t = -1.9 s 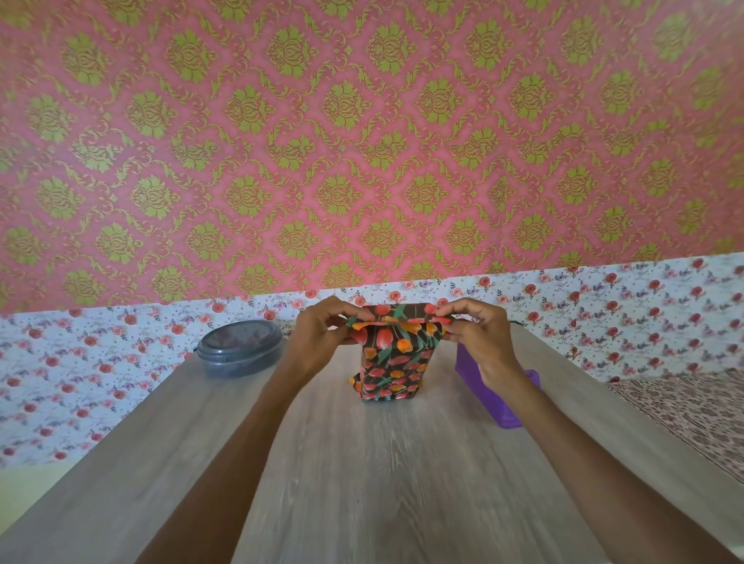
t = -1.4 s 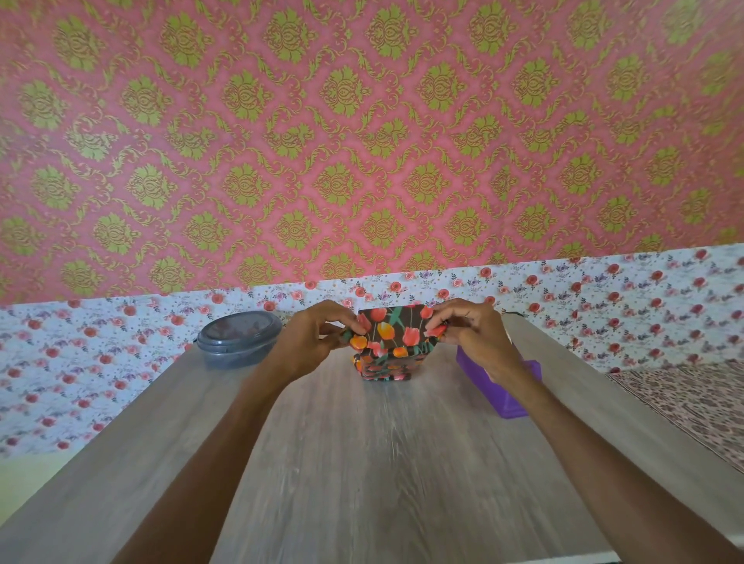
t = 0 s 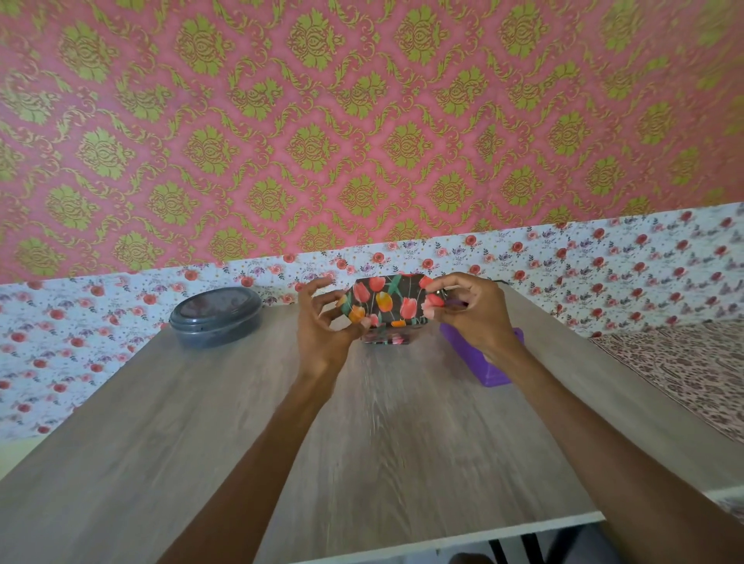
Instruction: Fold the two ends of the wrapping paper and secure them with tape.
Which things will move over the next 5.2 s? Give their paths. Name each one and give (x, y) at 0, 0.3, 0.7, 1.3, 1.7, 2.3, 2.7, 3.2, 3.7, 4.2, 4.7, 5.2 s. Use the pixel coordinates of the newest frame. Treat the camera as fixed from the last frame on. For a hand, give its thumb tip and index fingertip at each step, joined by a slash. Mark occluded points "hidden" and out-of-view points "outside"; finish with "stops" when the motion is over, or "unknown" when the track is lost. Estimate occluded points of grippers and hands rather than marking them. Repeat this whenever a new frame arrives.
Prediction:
box wrapped in tulip-print paper: (391, 307) (398, 308) (411, 306) (433, 309) (428, 310) (426, 316) (424, 318) (426, 318) (430, 313) (434, 310) (432, 313) (437, 316)
left hand: (374, 318)/(334, 283) (392, 334)/(379, 297) (412, 313)/(393, 295) (434, 333)/(405, 296) (428, 336)/(400, 300) (427, 341)/(399, 302) (425, 345)/(397, 304) (427, 341)/(401, 300) (428, 339)/(403, 298) (433, 344)/(405, 297) (434, 343)/(405, 298) (439, 351)/(410, 301)
right hand: (424, 314)/(429, 290) (435, 317)/(445, 293) (447, 319)/(454, 298) (498, 309)/(492, 297) (500, 329)/(504, 328) (496, 327)/(495, 324) (498, 339)/(500, 335) (499, 343)/(502, 341) (498, 342)/(496, 342) (441, 337)/(478, 299) (439, 334)/(482, 297) (437, 327)/(486, 311)

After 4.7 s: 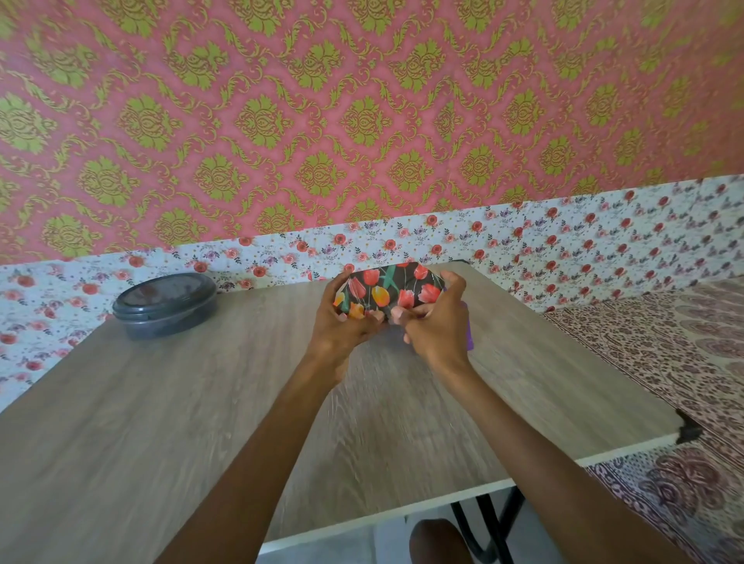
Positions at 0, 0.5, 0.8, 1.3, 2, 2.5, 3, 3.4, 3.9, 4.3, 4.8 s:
box wrapped in tulip-print paper: (388, 291) (393, 294) (393, 294) (389, 292) (379, 293) (369, 293) (327, 330) (318, 338) stops
left hand: (390, 321)/(362, 277) (395, 329)/(366, 280) (396, 326)/(367, 283) (389, 325)/(361, 277) (372, 307)/(354, 279) (360, 307)/(339, 284) (327, 349)/(306, 357) (320, 338)/(318, 323) (331, 346)/(328, 334) (320, 348)/(322, 328) (311, 361)/(317, 347)
right hand: (396, 311)/(438, 273) (393, 305)/(442, 288) (386, 307)/(441, 292) (397, 317)/(428, 289) (395, 326)/(418, 260) (393, 319)/(406, 253) (340, 321)/(345, 308) (329, 341)/(334, 331) (335, 343)/(333, 334) (333, 344)/(337, 337) (338, 355)/(335, 341)

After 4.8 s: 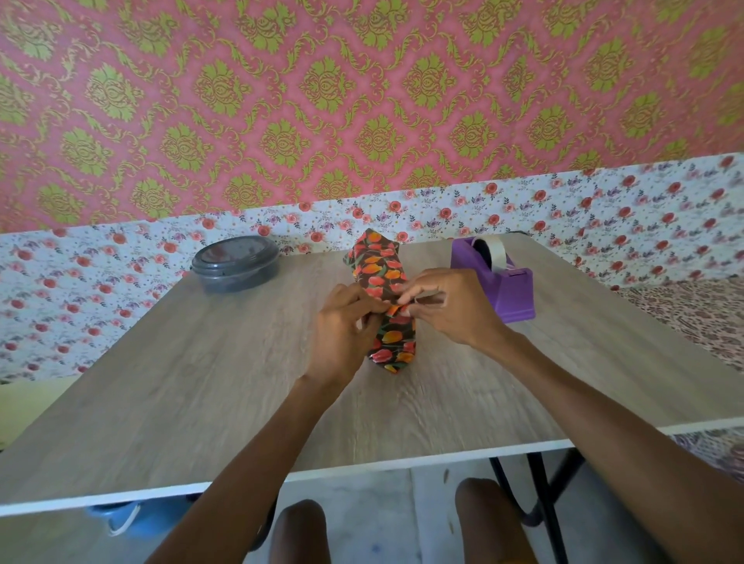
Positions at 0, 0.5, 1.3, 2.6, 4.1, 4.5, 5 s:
box wrapped in tulip-print paper: (382, 299) (382, 301) (385, 299) (430, 278) stops
left hand: (377, 317)/(383, 303) (377, 305)/(380, 293) (389, 318)/(381, 285) (440, 295)/(433, 276) stops
right hand: (403, 312)/(400, 299) (407, 313)/(403, 314) (392, 316)/(411, 271) (511, 267)/(513, 267) (511, 279)/(514, 275) (504, 280)/(508, 283) (505, 285)/(517, 293)

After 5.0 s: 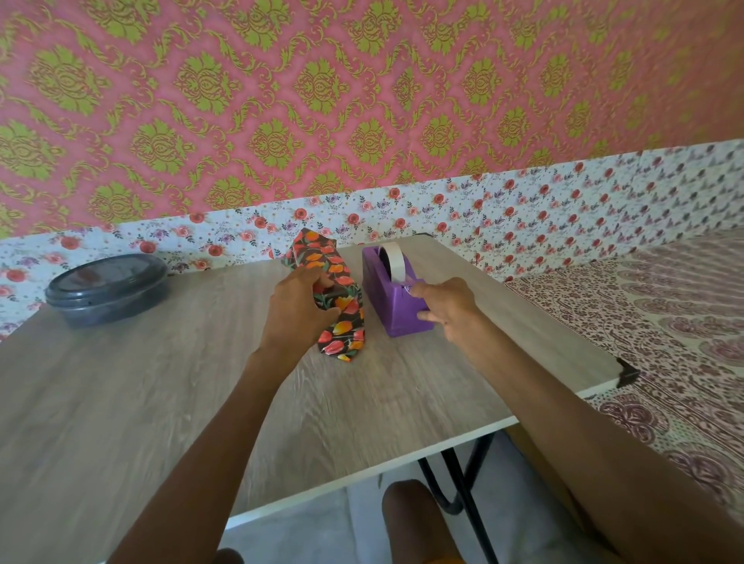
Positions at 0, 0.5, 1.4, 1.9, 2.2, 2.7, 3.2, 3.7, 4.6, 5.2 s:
box wrapped in tulip-print paper: (331, 292) (332, 293) (326, 291) (325, 290) (325, 289) (325, 290) (327, 291) (281, 291) (253, 313) (253, 314)
left hand: (343, 305)/(330, 284) (343, 307)/(331, 286) (342, 314)/(330, 285) (339, 316)/(330, 284) (319, 314)/(329, 285) (338, 299)/(329, 290) (345, 310)/(323, 285) (287, 307)/(259, 289) (252, 329)/(247, 314) (265, 313)/(256, 309)
right hand: (407, 288)/(419, 294) (425, 297)/(431, 300) (344, 305)/(406, 276) (338, 304)/(402, 275) (338, 301)/(398, 270) (335, 320)/(363, 299) (335, 338)/(357, 320) (316, 285)/(317, 263) (269, 324)/(273, 313) (266, 325)/(270, 313)

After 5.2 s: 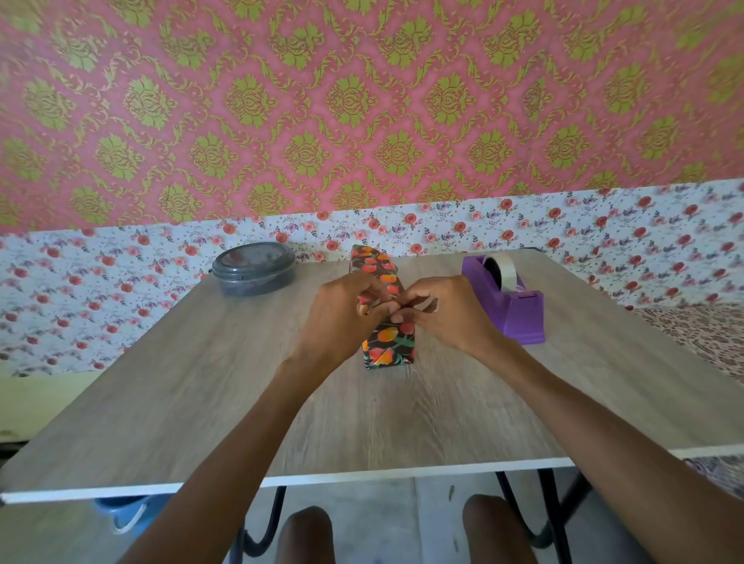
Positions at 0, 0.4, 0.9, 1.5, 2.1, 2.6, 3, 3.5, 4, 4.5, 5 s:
left hand: (395, 304)/(387, 299) (392, 299)/(387, 297) (385, 301)/(383, 296) (387, 298)/(376, 301) (376, 293)/(382, 295) (385, 303)/(383, 295) (380, 306)/(376, 290) (369, 308)/(366, 307) (380, 331)/(377, 307) (368, 310)/(372, 306) (375, 320)/(374, 306)

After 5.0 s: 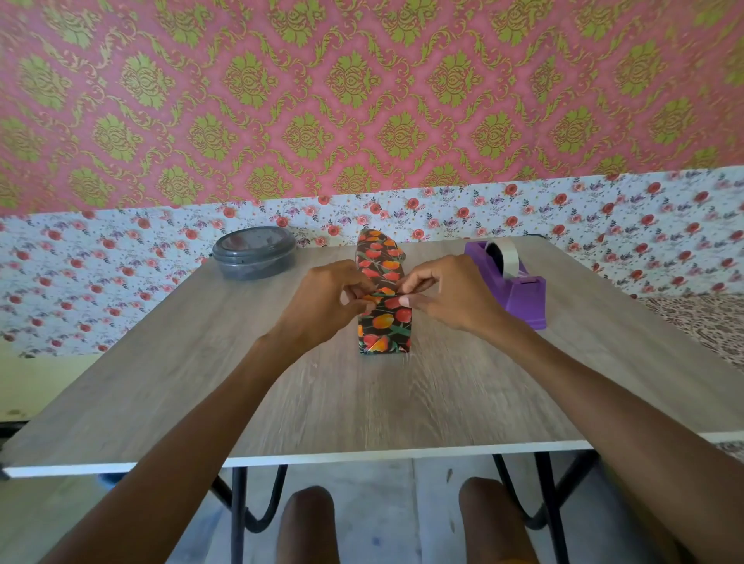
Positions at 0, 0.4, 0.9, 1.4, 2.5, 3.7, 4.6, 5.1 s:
box wrapped in tulip-print paper: (382, 291) (381, 290) (380, 290) (382, 289) (380, 290) (408, 284) (443, 275) (442, 275)
left hand: (374, 303)/(374, 290) (367, 313)/(365, 310) (383, 312)/(378, 288) (374, 307)/(374, 293) (357, 317)/(371, 310) (415, 307)/(402, 277) (451, 297)/(438, 270) (450, 297)/(436, 271)
right hand: (400, 301)/(404, 294) (406, 300)/(398, 302) (401, 299)/(400, 297) (399, 298)/(397, 298) (404, 297)/(390, 305) (417, 306)/(435, 266) (517, 272)/(521, 278) (517, 269)/(521, 266)

